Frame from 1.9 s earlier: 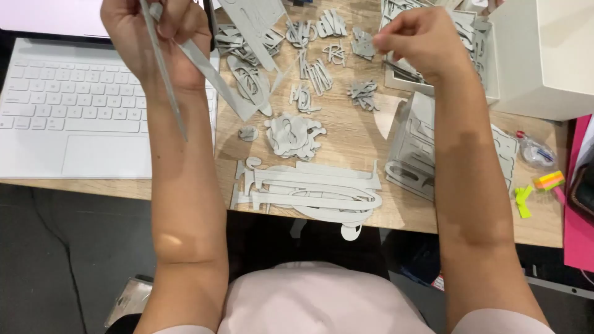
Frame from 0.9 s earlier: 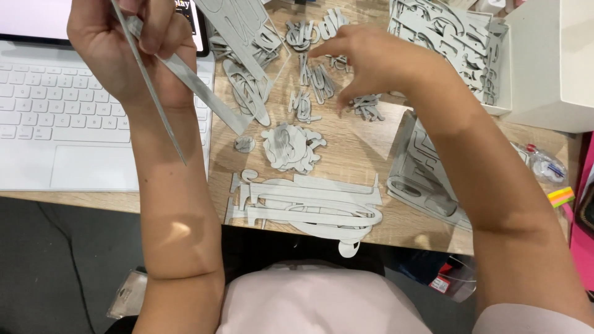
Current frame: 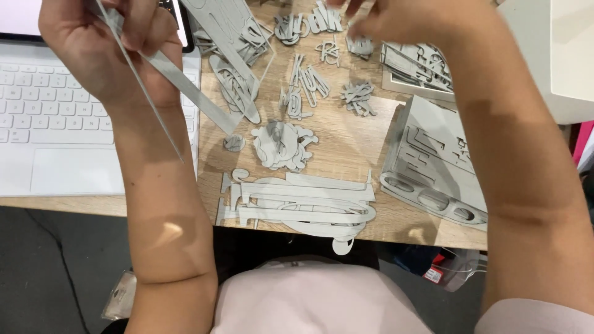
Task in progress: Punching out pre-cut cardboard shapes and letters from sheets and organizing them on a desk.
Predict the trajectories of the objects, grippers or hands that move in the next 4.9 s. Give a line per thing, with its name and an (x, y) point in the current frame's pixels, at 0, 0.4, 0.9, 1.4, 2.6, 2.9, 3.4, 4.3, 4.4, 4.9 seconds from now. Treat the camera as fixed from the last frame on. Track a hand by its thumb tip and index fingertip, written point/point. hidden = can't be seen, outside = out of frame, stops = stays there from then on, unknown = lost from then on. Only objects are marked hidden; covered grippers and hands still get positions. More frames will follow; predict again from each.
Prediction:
long gray die-cut cardboard sheet: (200, 51) (198, 49) (197, 46) (196, 44) (258, 46) (285, 49) outside (327, 6) (333, 6) (312, 15)
thin gray cardboard letter: (317, 82) (317, 82) (311, 69) stops
small gray cardboard letter U: hidden hidden hidden hidden hidden (293, 17) outside (348, 18) (354, 18) (318, 48)
left hand: outside/(101, 18) outside/(107, 16) outside/(105, 15) outside/(97, 17) outside/(198, 6) outside (310, 33)/(299, 10) (334, 62)/(333, 48) (330, 63)/(327, 34) (303, 11)/(315, 21)
right hand: (346, 51)/(319, 21) (316, 107)/(289, 68) (307, 87)/(310, 61) (317, 71)/(317, 69) (321, 5)/(293, 13) (340, 38)/(321, 30) (345, 37)/(331, 14) (357, 32)/(355, 22) (375, 22)/(367, 12) (323, 62)/(325, 54)

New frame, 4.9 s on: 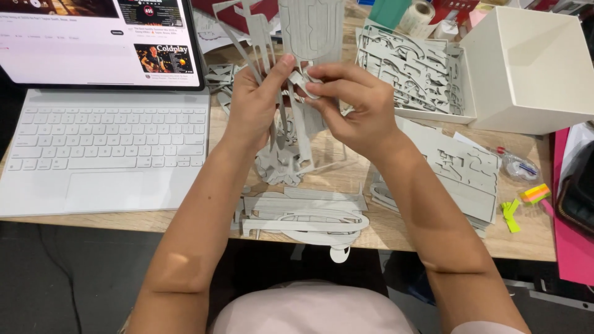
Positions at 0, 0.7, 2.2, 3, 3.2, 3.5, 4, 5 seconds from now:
long gray die-cut cardboard sheet: (297, 60) (236, 48) (282, 49) (237, 40) (217, 49) (220, 47) (225, 32) (244, 30)
small gray cardboard letter U: (303, 83) (340, 45) hidden hidden hidden hidden hidden hidden
small flat gray cardboard cutout: hidden (265, 77) (320, 78) (395, 32) (388, 35) (326, 71) hidden hidden
left hand: (289, 58)/(299, 64) (204, 22)/(223, 27) (312, 89)/(302, 59) (262, 53)/(243, 30) (210, 43)/(193, 39) (207, 31)/(188, 34) (233, 41)/(226, 22) (262, 50)/(256, 33)
right hand: (308, 94)/(308, 88) (345, 48)/(343, 42) (317, 94)/(324, 66) (407, 28)/(399, 32) (392, 42)/(390, 33) (328, 70)/(324, 68) (348, 33)/(332, 28) (271, 55)/(278, 51)

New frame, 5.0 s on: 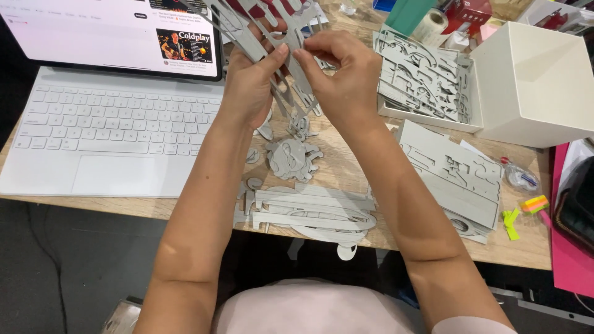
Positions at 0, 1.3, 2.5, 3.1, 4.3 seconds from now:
long gray die-cut cardboard sheet: (271, 23) (283, 37) (282, 43) (305, 64) (306, 96)
narrow gray cardboard cutout: (295, 42) (309, 67) hidden hidden hidden
gray cardboard piece with oval hole: hidden hidden hidden (323, 25) (322, 46)
left hand: (286, 45)/(282, 27) (293, 45)/(286, 39) (297, 67)/(281, 21) (312, 89)/(307, 38) (295, 40)/(290, 54)
right hand: (296, 50)/(303, 46) (313, 62)/(323, 58) (359, 37)/(350, 28) (320, 39)/(325, 22) (305, 41)/(317, 48)

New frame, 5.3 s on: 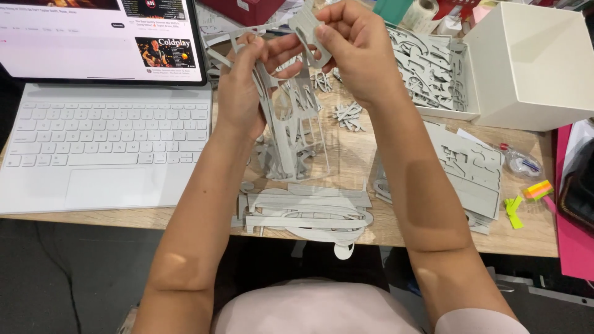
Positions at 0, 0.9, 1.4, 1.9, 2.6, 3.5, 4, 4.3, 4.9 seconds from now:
long gray die-cut cardboard sheet: (288, 102) (280, 92) (274, 77) (430, 51) (424, 53) (410, 61) (408, 50) (433, 39) (431, 50)
gray cardboard piece with oval hole: (311, 35) hidden hidden hidden hidden (289, 136) hidden hidden hidden
left hand: (263, 41)/(264, 59) (263, 49)/(254, 57) (212, 24)/(251, 21) (397, 17)/(381, 14) (384, 46)/(408, 60) (271, 136)/(285, 108) (342, 107)/(341, 102) (388, 85)/(367, 66) (382, 77)/(379, 57)

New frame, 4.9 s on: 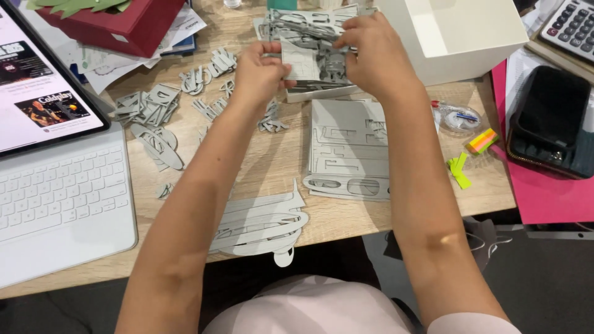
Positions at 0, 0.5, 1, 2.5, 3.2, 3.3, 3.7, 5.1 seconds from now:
long gray die-cut cardboard sheet: (320, 30) (309, 35) stops
small rectangular gray cardboard panel: (300, 60) (299, 66) (300, 70) (304, 68) (291, 75) (289, 72) (326, 55) (315, 21)
left hand: (287, 69)/(280, 49) (292, 74)/(286, 54) (292, 81)/(285, 53) (299, 77)/(307, 61) (284, 52)/(281, 70) (279, 55)/(277, 70) (285, 63)/(274, 62) (318, 90)/(308, 69)
right hand: (352, 52)/(337, 48) (305, 69)/(301, 57) (308, 67)/(319, 69) (315, 66)/(310, 60) (296, 71)/(291, 75) (296, 69)/(296, 76) (325, 37)/(329, 43) (324, 19)/(334, 13)

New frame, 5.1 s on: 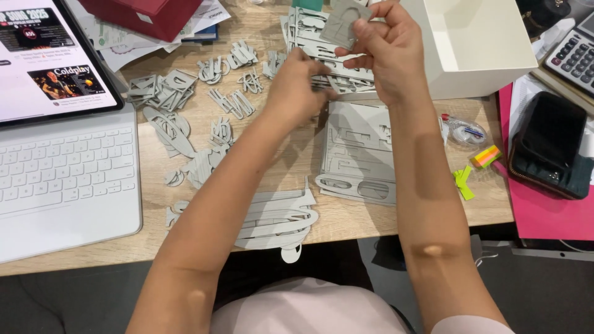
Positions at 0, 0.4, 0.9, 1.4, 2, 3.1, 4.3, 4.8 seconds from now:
long gray die-cut cardboard sheet: (320, 37) (320, 37) (320, 37) (320, 37) (320, 37) (337, 39) stops
small rectangular gray cardboard panel: (345, 23) (299, 43) (256, 103) (259, 109) (256, 123) (164, 60) (174, 77) (175, 80)
large gray cardboard letter U: hidden hidden hidden hidden (260, 126) (213, 163) stops
left hand: (337, 91)/(328, 70) (295, 40)/(297, 52) (250, 101)/(248, 106) (254, 110)/(253, 109) (249, 100)/(268, 112) (139, 69)/(153, 51) (175, 81)/(146, 60) (185, 87)/(151, 65)
right hand: (356, 22)/(364, 18) (316, 56)/(310, 51) (270, 92)/(273, 80) (276, 96)/(266, 95) (260, 109)/(259, 106) (357, 50)/(378, 14) (354, 59)/(366, 37) (353, 59)/(364, 38)

